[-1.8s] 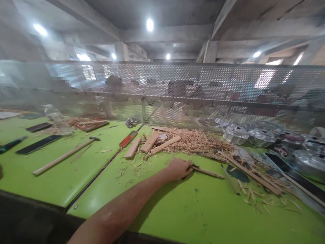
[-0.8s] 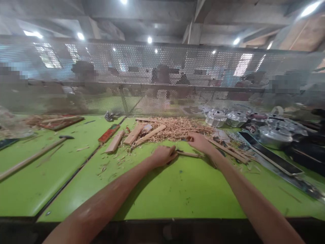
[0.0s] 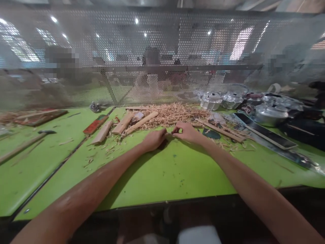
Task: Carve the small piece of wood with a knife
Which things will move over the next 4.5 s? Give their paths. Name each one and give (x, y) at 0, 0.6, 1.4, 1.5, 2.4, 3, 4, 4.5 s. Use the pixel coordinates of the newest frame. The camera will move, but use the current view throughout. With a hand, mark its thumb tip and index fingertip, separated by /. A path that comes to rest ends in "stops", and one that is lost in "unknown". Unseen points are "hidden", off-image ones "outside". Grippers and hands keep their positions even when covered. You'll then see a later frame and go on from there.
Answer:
right hand: (170, 134)/(173, 136) (178, 123)/(178, 123) (174, 126)/(173, 126) (175, 126)/(173, 125) (177, 124)/(174, 124) (176, 132)/(178, 137) (175, 131)/(175, 136) (173, 133)/(173, 137)

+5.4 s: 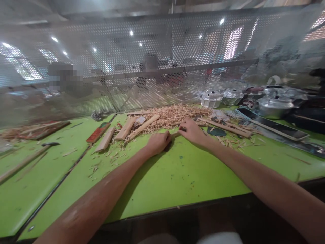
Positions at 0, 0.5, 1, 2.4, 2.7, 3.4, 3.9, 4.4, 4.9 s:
right hand: (178, 129)/(179, 134) (179, 129)/(178, 132) (177, 131)/(176, 134) (184, 126)/(183, 128) (183, 128)/(182, 131) (181, 128)/(181, 133) (181, 127)/(180, 132) (177, 130)/(176, 134) (178, 128)/(176, 134)

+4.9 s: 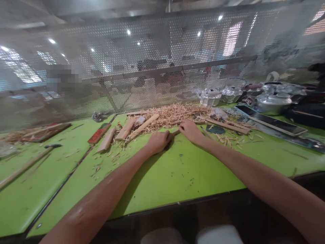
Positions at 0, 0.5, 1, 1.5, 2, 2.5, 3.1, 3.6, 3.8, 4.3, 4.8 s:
small dark carving knife: (180, 127) (180, 126) (180, 126) (180, 126) (180, 126) (174, 131) (180, 126) (178, 128) (176, 129) (179, 127) (180, 124)

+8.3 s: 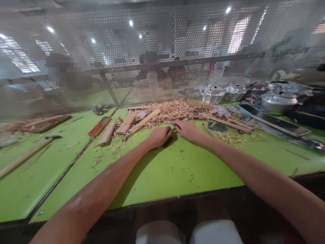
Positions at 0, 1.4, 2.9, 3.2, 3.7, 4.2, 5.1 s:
left hand: (171, 130)/(169, 135) (170, 133)/(169, 136) (178, 136)/(178, 127) (179, 136)/(179, 128) (171, 131)/(172, 132) (170, 129)/(171, 130) (172, 132)/(172, 132)
right hand: (177, 126)/(175, 128) (179, 124)/(180, 129) (179, 122)/(179, 127) (179, 122)/(179, 127) (175, 125)/(176, 129) (176, 124)/(173, 121) (175, 124)/(174, 122)

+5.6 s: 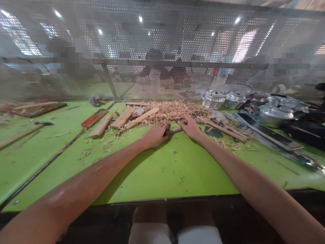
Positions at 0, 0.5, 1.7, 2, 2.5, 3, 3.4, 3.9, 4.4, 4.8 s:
small dark carving knife: (182, 119) (191, 114) (181, 119) (176, 125) (178, 126) (178, 126) (177, 127) (176, 128) (174, 129) (176, 126)

